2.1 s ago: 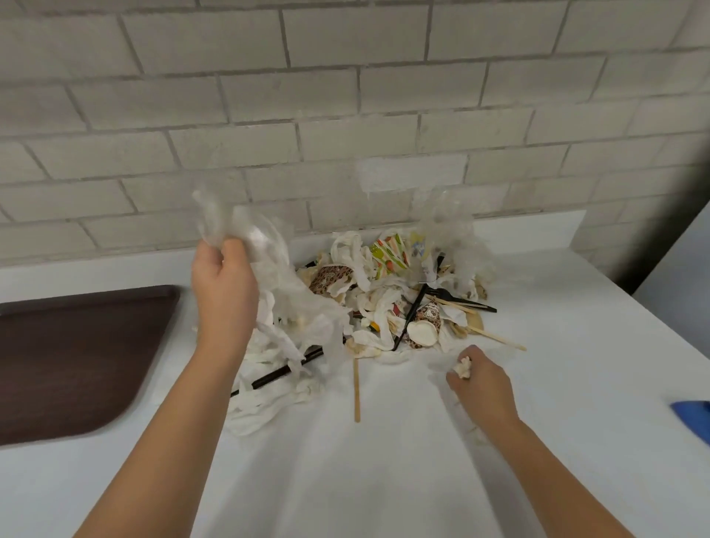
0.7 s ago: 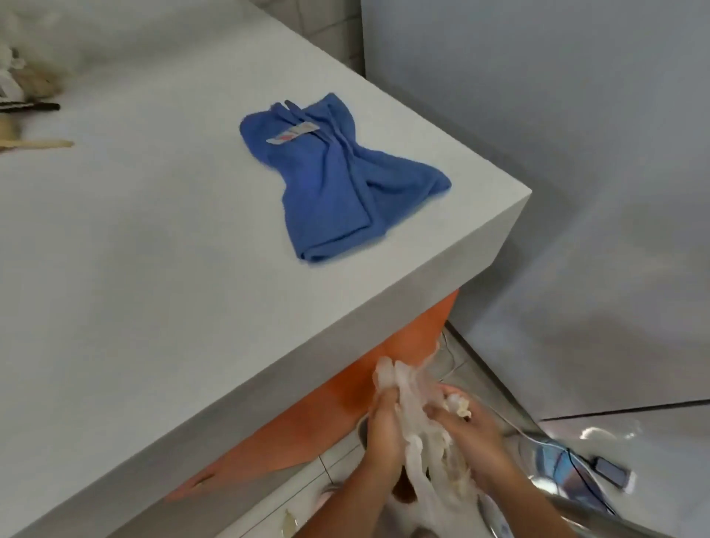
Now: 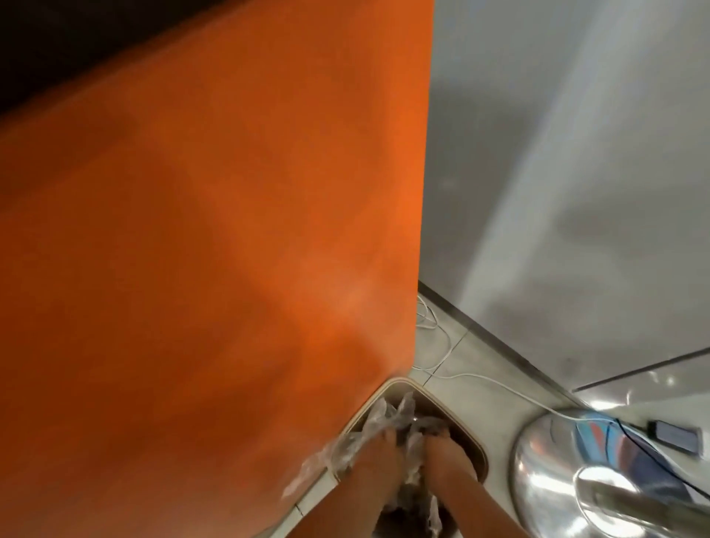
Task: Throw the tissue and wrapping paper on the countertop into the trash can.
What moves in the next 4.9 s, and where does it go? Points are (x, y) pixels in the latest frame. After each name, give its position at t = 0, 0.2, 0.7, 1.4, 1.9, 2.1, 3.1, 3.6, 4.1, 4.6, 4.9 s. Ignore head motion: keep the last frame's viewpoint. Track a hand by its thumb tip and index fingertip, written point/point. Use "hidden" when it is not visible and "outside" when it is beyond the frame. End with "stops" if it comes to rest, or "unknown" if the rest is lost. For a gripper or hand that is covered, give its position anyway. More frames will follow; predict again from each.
clear plastic wrapping: (383, 433) (381, 432) (392, 448) outside stops
left hand: (396, 451)/(391, 430) (407, 460)/(404, 454) (418, 472)/(423, 453) unknown
right hand: (423, 447)/(418, 432) (434, 449)/(430, 448) (445, 466)/(445, 417) unknown

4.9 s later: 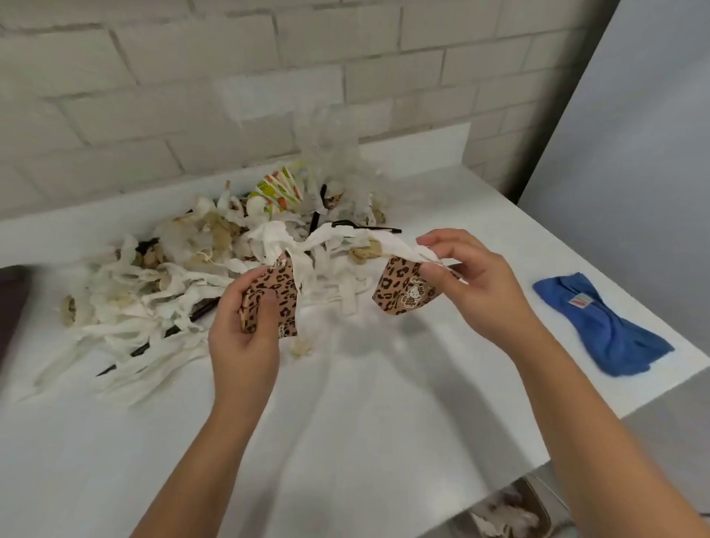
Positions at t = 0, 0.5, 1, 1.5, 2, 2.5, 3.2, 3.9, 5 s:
flattened leopard-print paper cup: (272, 297) (626, 425) (556, 502) (532, 486) hidden hidden hidden hidden hidden
leopard-print paper cup with tissue: (406, 285) outside (605, 482) (547, 487) hidden hidden hidden hidden hidden
fruit-print paper cup with lettering: (278, 190) (278, 190) (278, 190) (278, 190) (278, 190) (278, 190) (274, 164) (326, 135) outside
fruit-print paper cup: hidden hidden hidden hidden hidden hidden (257, 176) (279, 183) (679, 482)
left hand: (270, 291)/(270, 269) (639, 415)/(659, 405) (560, 505)/(561, 492) (545, 490)/(538, 485) (549, 394)/(562, 382) (257, 283)/(269, 281) (223, 174)/(231, 173) (264, 181)/(266, 180) (663, 442)/(669, 431)
right hand: (416, 263)/(419, 267) outside (611, 479)/(602, 477) (554, 493)/(549, 481) (594, 386)/(584, 386) (299, 210)/(287, 202) (262, 140)/(271, 131) (348, 113)/(330, 112) outside

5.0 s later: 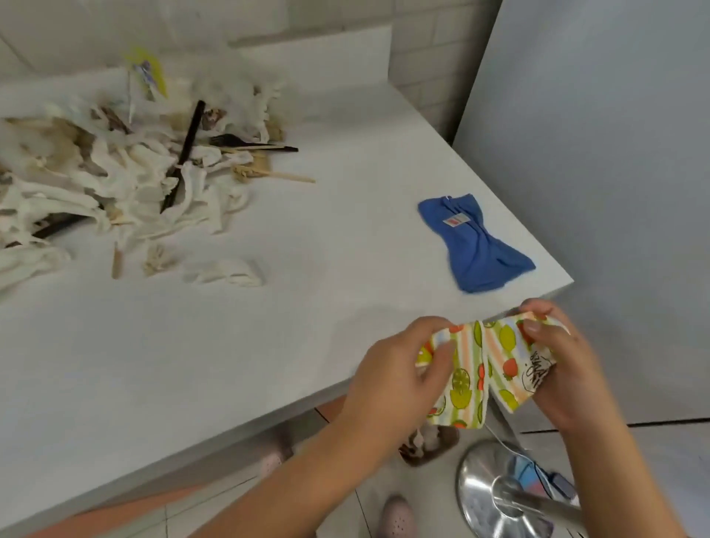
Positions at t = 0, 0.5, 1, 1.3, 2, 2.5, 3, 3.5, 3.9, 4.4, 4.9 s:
fruit-print paper cup with lettering: (521, 358) (482, 426) (429, 423) (429, 423) hidden hidden hidden hidden hidden hidden hidden
fruit-print paper cup: (457, 375) (430, 413) (430, 417) (430, 417) hidden hidden hidden hidden hidden hidden hidden
bunch of white tissue strips: (28, 250) (28, 250) (28, 250) (28, 250) (13, 257) (17, 252) outside (3, 213) outside (61, 240) outside
bunch of stained white tissues: hidden hidden hidden (169, 198) (143, 194) (149, 205) (77, 169) (94, 219) (89, 201) (37, 179) (103, 218)
left hand: (452, 339)/(462, 330) (429, 397)/(417, 396) (420, 407)/(426, 402) (274, 316)/(293, 309) (21, 259)/outside (8, 270)/outside outside outside outside (53, 252)/(25, 219) outside
right hand: (519, 325)/(520, 313) (478, 410)/(481, 402) (437, 383)/(440, 364) (379, 318)/(372, 323) (161, 225)/(170, 233) (176, 220)/(195, 202) (137, 165)/(112, 156) (102, 252)/(142, 245) (122, 222)/(119, 208) (70, 178)/(81, 168) (143, 258)/(145, 236)

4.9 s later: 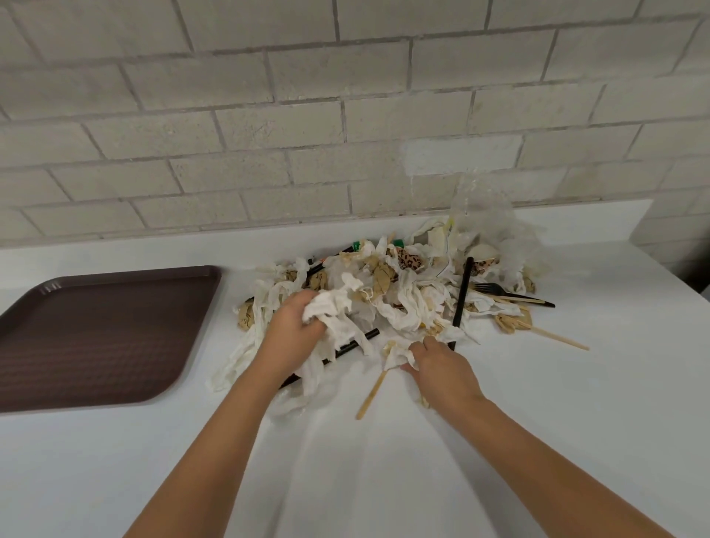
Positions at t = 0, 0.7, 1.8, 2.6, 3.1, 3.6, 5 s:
bunch of white tissue strips: (331, 319) (331, 346) outside outside outside outside outside
bunch of stained white tissues: (405, 355) (457, 297) outside outside outside outside outside
left hand: (324, 315)/(332, 307) (324, 311)/(330, 316) outside outside outside outside (344, 328)/(332, 302)
right hand: (410, 392)/(423, 374) (462, 284)/(454, 275) outside outside outside outside (389, 319)/(387, 300)

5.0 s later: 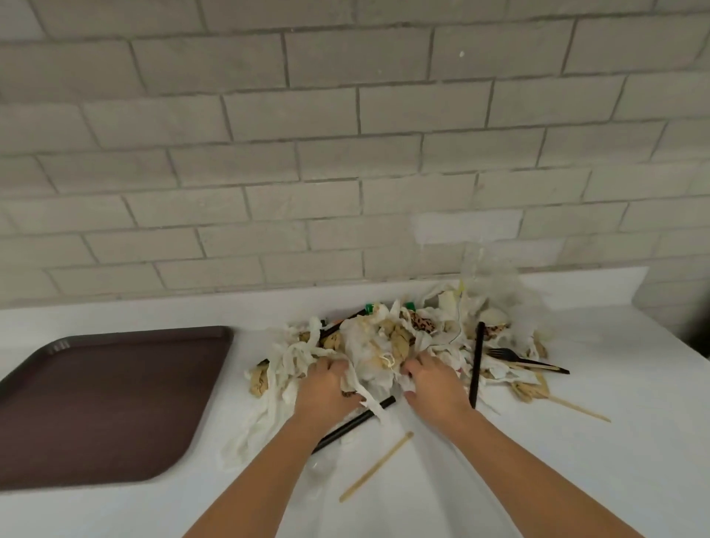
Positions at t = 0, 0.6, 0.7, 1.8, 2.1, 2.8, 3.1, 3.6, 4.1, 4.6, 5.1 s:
crushed leopard-print paper cup: hidden (362, 384) (364, 380) outside outside outside hidden hidden hidden hidden hidden
leopard-print paper cup with logo: (423, 322) (425, 323) (422, 318) outside outside outside stops
translucent wrapper and tissue wad: (364, 346) (364, 346) (364, 346) (364, 346) (364, 346) (364, 346) (364, 346) (364, 346) (366, 370) (370, 350) (348, 337)
white and brown tissue wad: hidden hidden hidden hidden hidden hidden (443, 377) (443, 377) (428, 363) (451, 342) (458, 373)
left hand: (359, 396)/(347, 367) (370, 385)/(355, 363) (371, 381)/(357, 360) outside outside outside outside (528, 512)/(532, 507) (393, 390)/(369, 376) (356, 369)/(349, 341) (351, 311)/(322, 311)
right hand: (405, 386)/(402, 365) (426, 324)/(435, 329) (422, 317)/(430, 325) outside outside outside outside (586, 491)/(574, 488) (424, 376)/(429, 351) (466, 338)/(461, 340) (457, 349)/(464, 353)

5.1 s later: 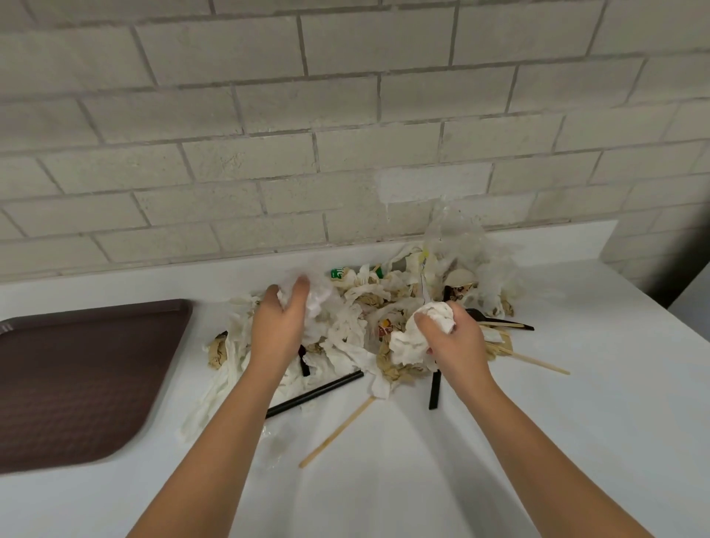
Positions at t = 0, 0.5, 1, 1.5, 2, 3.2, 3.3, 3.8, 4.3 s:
translucent wrapper and tissue wad: (311, 305) (293, 314) (339, 333) (345, 338) (339, 329) outside outside outside outside
white and brown tissue wad: (417, 336) (381, 357) (379, 370) (417, 345) (433, 347) outside outside outside outside
left hand: (303, 278)/(275, 279) (275, 303)/(282, 297) (336, 312)/(316, 312) (347, 337)/(328, 321) (332, 337)/(318, 332) (617, 531)/(660, 518) outside outside outside
right hand: (416, 313)/(423, 316) (394, 353)/(379, 326) (390, 370)/(385, 350) (420, 329)/(411, 318) (428, 327)/(427, 314) outside outside outside outside

